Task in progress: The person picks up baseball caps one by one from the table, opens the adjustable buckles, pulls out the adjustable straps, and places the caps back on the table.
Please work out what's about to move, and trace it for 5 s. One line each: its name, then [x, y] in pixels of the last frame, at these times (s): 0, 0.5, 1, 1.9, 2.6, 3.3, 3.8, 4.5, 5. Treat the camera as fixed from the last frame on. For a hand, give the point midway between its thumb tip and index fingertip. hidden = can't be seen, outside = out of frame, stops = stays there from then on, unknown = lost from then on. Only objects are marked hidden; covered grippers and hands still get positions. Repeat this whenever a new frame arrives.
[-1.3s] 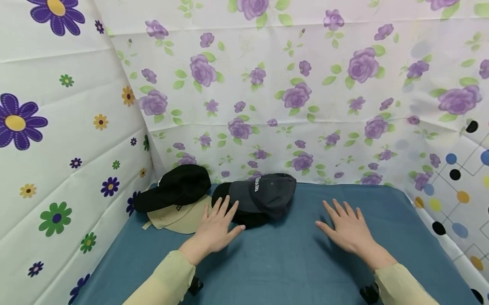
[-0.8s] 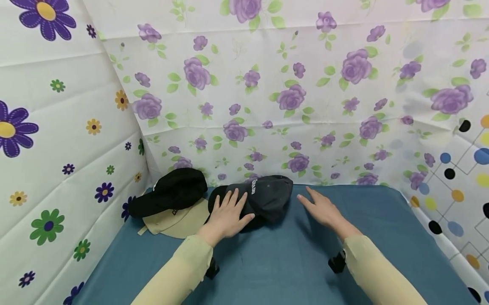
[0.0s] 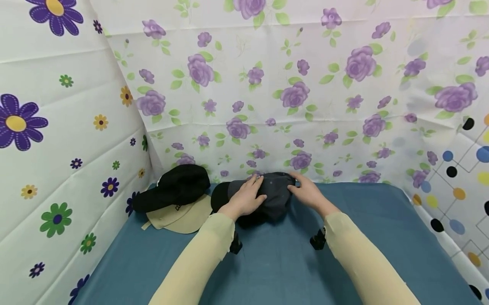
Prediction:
dark gray-blue baseball cap with white lettering: [266, 194] [265, 195] [268, 200] [301, 254] [302, 254] [303, 223] [293, 262] [311, 266] [303, 256]
left hand: [262, 185] [263, 184] [263, 187] [292, 237] [262, 254] unknown
right hand: [284, 178] [285, 182] [287, 183] [321, 253] [325, 244] [321, 219] [320, 227] [294, 213] [313, 217]

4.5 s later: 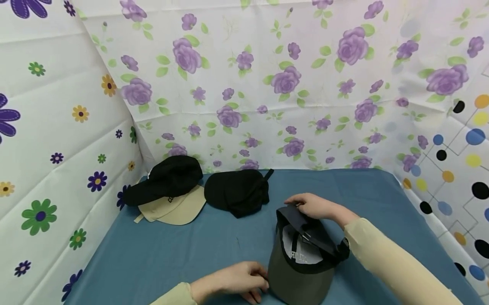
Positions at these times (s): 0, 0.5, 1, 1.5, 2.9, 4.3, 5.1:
dark gray-blue baseball cap with white lettering: [304, 253] [296, 244] [294, 241] [289, 246] [293, 239] [293, 241] [290, 235]
left hand: [263, 276] [254, 247] [268, 195] [274, 198] [264, 225] [279, 229] [277, 221]
right hand: [287, 202] [306, 205] [321, 251] [324, 248] [307, 212] [292, 223] [281, 215]

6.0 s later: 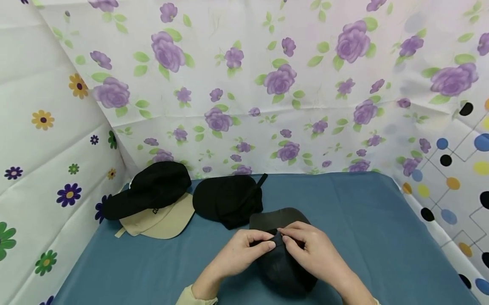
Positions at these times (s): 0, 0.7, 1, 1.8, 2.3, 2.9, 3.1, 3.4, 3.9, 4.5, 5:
dark gray-blue baseball cap with white lettering: [282, 252] [282, 252] [280, 254] [275, 260] stops
left hand: [273, 240] [266, 238] [262, 235] [264, 243] [270, 243] [269, 244] [269, 246] [269, 247] [269, 248] [269, 245] [269, 244]
right hand: [276, 232] [281, 228] [280, 228] [275, 240] [275, 240] [273, 245] stops

